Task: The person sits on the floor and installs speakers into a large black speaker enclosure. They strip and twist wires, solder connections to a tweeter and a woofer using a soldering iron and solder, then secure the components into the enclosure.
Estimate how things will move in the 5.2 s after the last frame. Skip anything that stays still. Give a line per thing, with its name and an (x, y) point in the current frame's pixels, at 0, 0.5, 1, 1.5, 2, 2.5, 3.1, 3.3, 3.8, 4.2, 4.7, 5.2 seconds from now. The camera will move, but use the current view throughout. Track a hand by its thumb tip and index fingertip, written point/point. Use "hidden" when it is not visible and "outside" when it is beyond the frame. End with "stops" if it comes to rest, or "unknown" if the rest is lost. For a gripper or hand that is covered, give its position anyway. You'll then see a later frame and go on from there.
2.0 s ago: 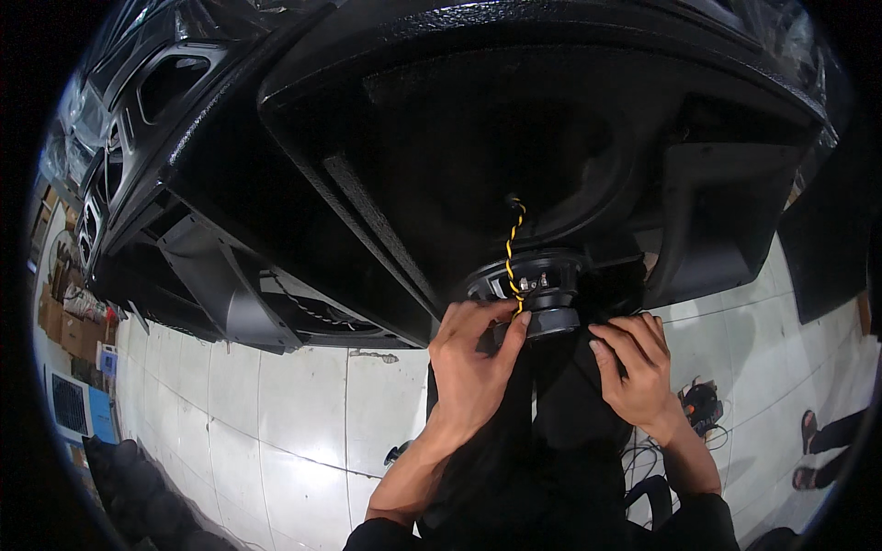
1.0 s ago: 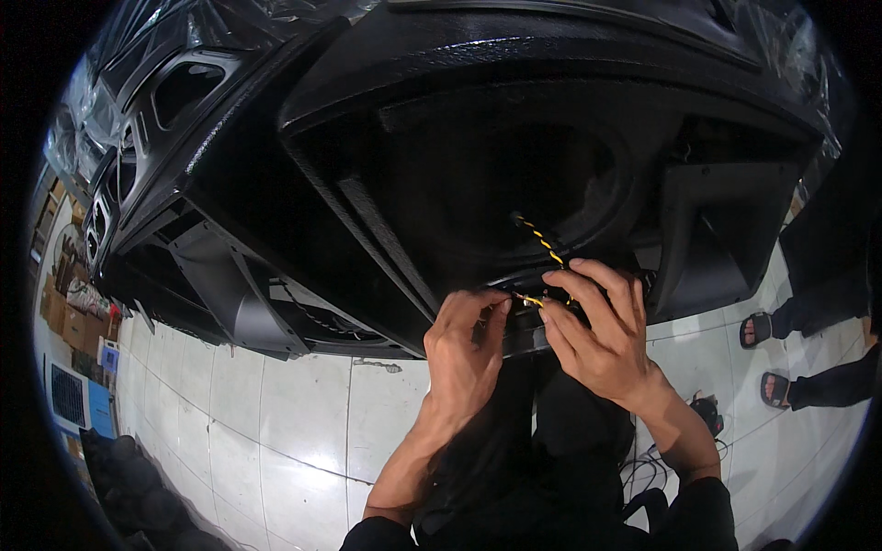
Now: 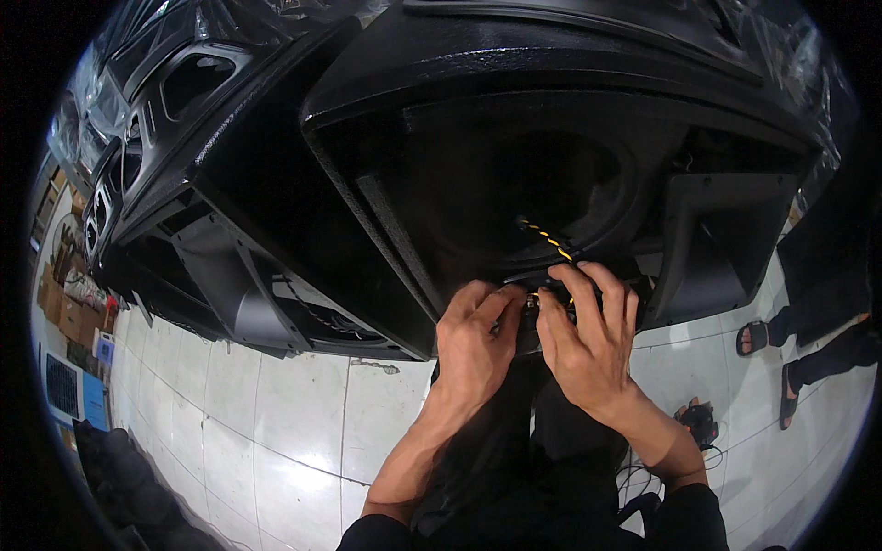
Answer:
yellow and black twisted wire: (565, 253) (556, 260) (548, 259) (553, 260) (556, 260) (558, 261) (557, 266) (551, 270) (555, 263) stops
left hand: (510, 303)/(516, 289) (514, 307)/(517, 294) (516, 313)/(516, 297) (493, 323)/(504, 313) (493, 316)/(515, 296) (504, 307)/(523, 292) (507, 300)/(516, 290) (510, 296)/(521, 290) (509, 306)/(520, 285) (498, 320)/(520, 299) (504, 304)/(498, 296) (504, 302)/(522, 286)
right hand: (550, 311)/(553, 294) (546, 316)/(547, 305) (544, 317)/(540, 310) (531, 318)/(534, 312) (531, 319)/(534, 312) (530, 319)/(537, 316) (532, 321)/(537, 311) (526, 324)/(533, 314) (531, 321)/(536, 310) stops

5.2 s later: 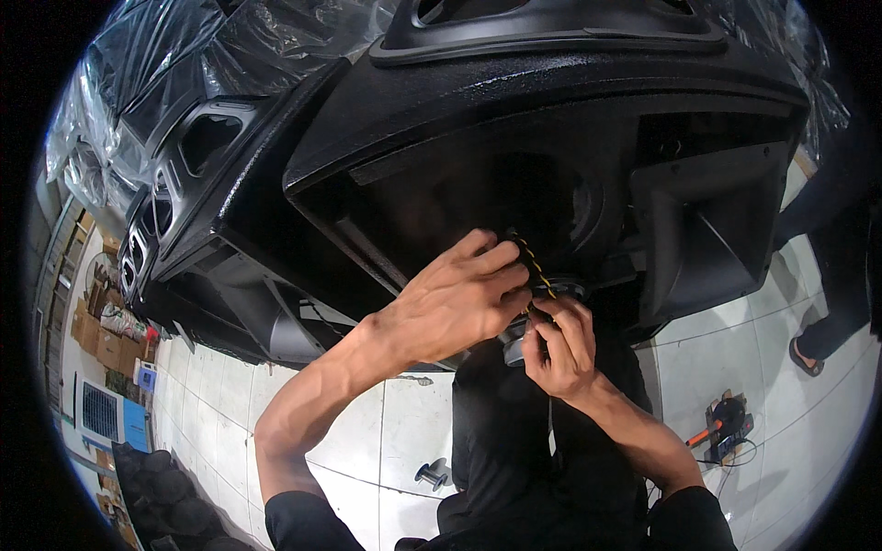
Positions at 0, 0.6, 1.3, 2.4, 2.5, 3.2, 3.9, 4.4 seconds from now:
yellow and black twisted wire: (540, 273) (540, 272) (544, 283) (530, 287) (531, 288) (526, 280) stops
left hand: (502, 310)/(517, 294) (507, 314)/(525, 302) (521, 313)/(527, 302) (517, 317)/(520, 295) (518, 317)/(520, 295) (504, 326)/(505, 303) (422, 453)/(413, 453) (438, 461)/(432, 465)
right hand: (533, 324)/(536, 316) (535, 325)/(538, 317) (537, 323)/(538, 315) (545, 335)/(554, 319) (545, 333)/(552, 321) (550, 336)/(564, 314) (631, 371)/(631, 354) (614, 386)/(616, 367)

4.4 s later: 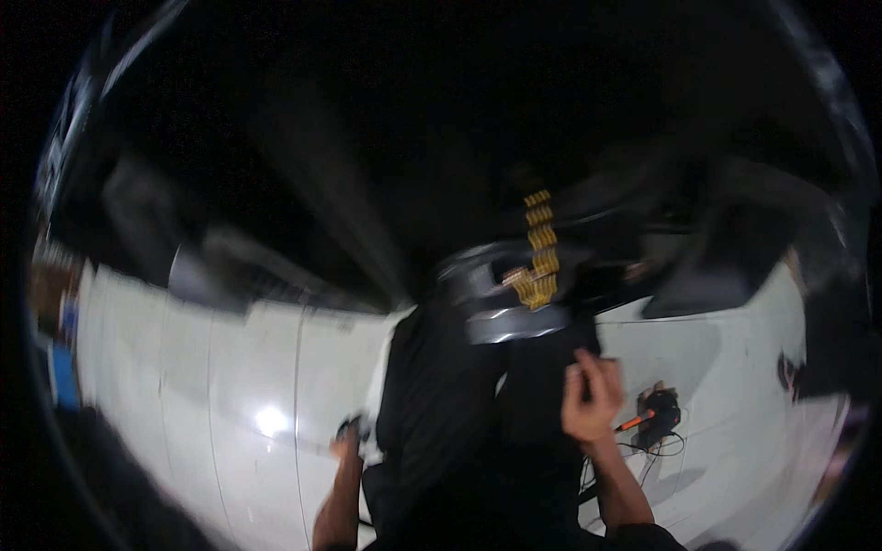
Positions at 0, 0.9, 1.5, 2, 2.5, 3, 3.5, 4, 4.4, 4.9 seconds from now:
blue spool of solder: (353, 431) (464, 430) (448, 427) (513, 448) (531, 442) (482, 410) (463, 431) (476, 431) (496, 398) (496, 366)
orange and grey soldering iron: (633, 423) (633, 423) (633, 423) (633, 423) (633, 423) (633, 423) (651, 425) (692, 448) (660, 362) (629, 343)
left hand: (357, 418)/(349, 420) (404, 428)/(403, 403) (404, 430)/(389, 401) (433, 420)/(423, 398) (409, 406)/(411, 388) (412, 409)/(422, 390) (396, 426)/(391, 382) (358, 401)/(358, 362) (370, 368)/(367, 333) (380, 354)/(379, 323)
right hand: (572, 370)/(578, 351) (462, 438)/(447, 429) (458, 407)/(444, 407) (487, 409)/(477, 398) (524, 429)/(518, 409) (633, 435)/(639, 417) (633, 441)/(641, 428) (680, 473)/(679, 469) (667, 387)/(651, 365) (645, 374)/(630, 347)

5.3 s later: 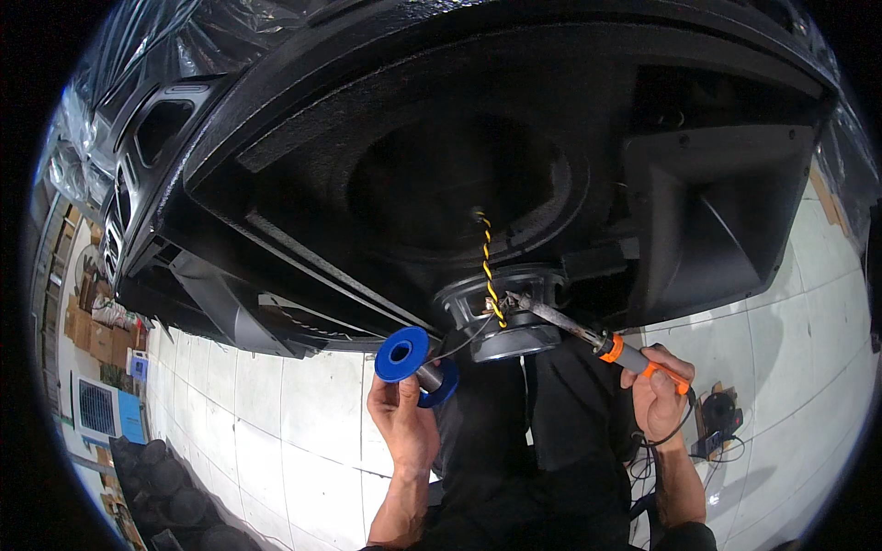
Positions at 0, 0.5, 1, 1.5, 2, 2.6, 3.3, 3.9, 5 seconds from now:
blue spool of solder: (416, 366) (417, 365) (418, 365) (421, 364) (421, 364) (402, 374) (427, 367) hidden (435, 363)
orange and grey soldering iron: (613, 349) (611, 346) (613, 347) (615, 346) (614, 345) (632, 345) (625, 333) (611, 331) (625, 327)
right hand: (656, 376)/(640, 350) (655, 373)/(641, 347) (654, 373)/(646, 346) (658, 374)/(649, 346) (656, 371)/(647, 344) (675, 377)/(674, 348) (704, 354)/(690, 322) (698, 352)/(683, 320) (708, 346)/(702, 310)

